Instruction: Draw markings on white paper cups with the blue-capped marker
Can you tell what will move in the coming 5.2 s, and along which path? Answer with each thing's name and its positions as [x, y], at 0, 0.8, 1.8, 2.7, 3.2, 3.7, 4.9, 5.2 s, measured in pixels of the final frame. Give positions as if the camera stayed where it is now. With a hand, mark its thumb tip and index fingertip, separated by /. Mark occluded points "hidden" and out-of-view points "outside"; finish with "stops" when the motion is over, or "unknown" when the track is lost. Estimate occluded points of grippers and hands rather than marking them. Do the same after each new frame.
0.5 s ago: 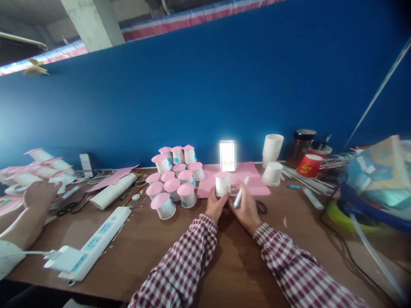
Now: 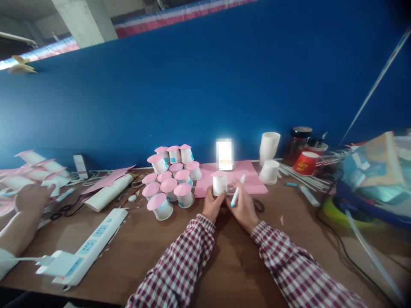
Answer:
white paper cup with pink top: [220, 183] [220, 183] [221, 183] [223, 183] [229, 181] [233, 182] [214, 184] [217, 183]
white marker with blue cap: [238, 192] [239, 192] [241, 192] [242, 193] [244, 191] [247, 192] stops
left hand: [224, 190]/[218, 185] [227, 192]/[219, 185] [226, 191]/[220, 186] [227, 191]/[223, 183] [230, 193]/[217, 182] [231, 198]/[226, 187] [206, 185]/[224, 186] [208, 185]/[225, 186]
right hand: [226, 196]/[231, 181] [232, 194]/[231, 181] [236, 189]/[234, 179] [235, 190]/[235, 181] [238, 187]/[239, 177] [243, 186]/[242, 178] stops

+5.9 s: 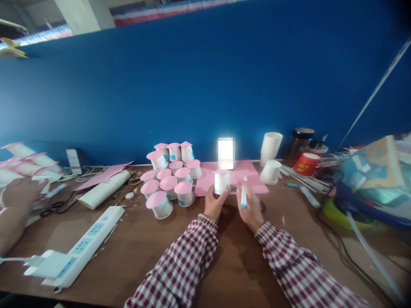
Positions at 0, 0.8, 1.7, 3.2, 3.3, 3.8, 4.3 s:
right hand: [239, 188]/[235, 180] [240, 193]/[234, 191] [232, 197]/[228, 194] stops

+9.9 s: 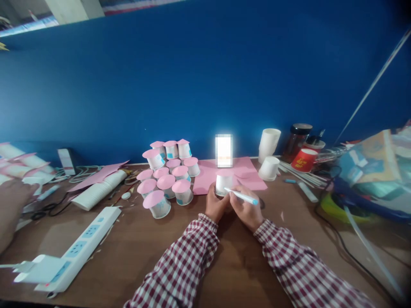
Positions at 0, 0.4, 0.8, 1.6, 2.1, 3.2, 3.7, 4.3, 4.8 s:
right hand: [233, 193]/[231, 192] [235, 191]/[234, 190] [238, 189]/[236, 188] stops

